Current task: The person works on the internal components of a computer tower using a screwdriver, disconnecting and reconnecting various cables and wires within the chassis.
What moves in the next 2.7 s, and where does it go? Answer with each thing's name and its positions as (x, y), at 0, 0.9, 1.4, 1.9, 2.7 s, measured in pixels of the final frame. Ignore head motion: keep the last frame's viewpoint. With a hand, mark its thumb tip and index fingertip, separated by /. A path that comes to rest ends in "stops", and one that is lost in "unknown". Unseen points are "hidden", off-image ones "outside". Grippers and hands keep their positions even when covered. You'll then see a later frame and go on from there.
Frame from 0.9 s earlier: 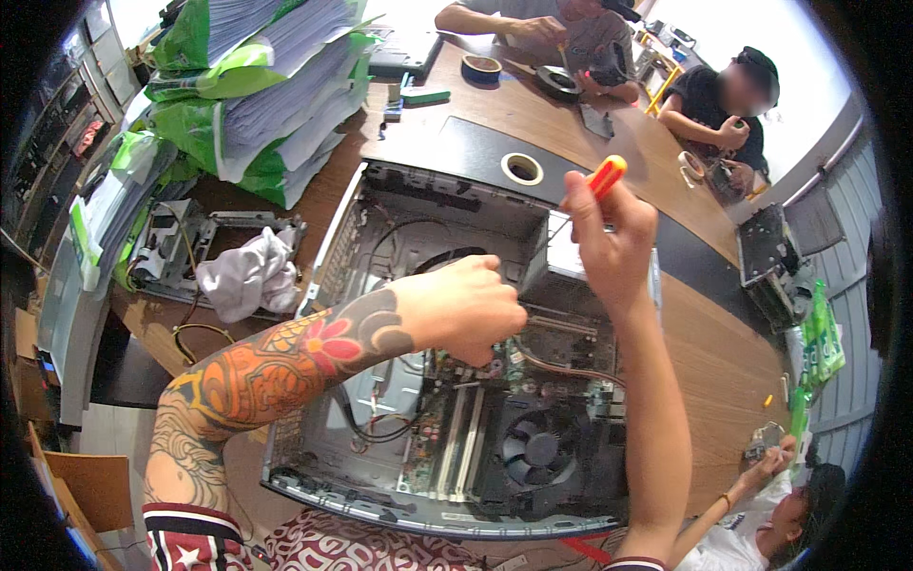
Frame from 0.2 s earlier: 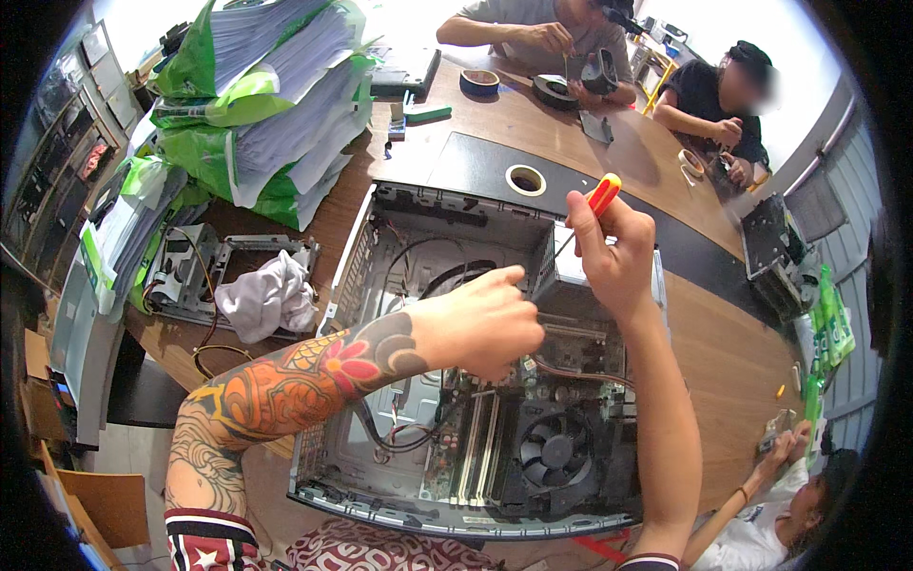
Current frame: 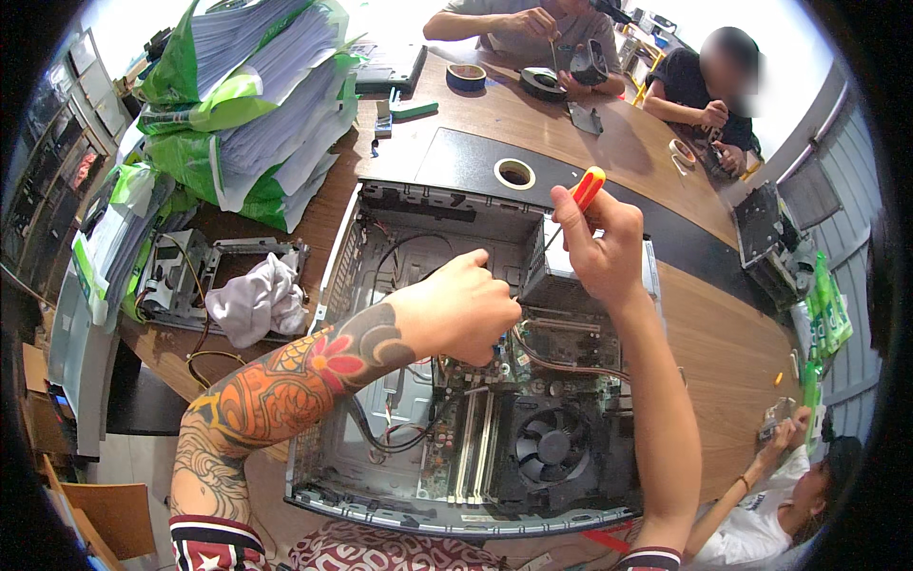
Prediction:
left hand: (470, 345)/(470, 331) (482, 306)/(488, 293) (480, 309)/(485, 296) (485, 300)/(488, 288) (486, 307)/(493, 291)

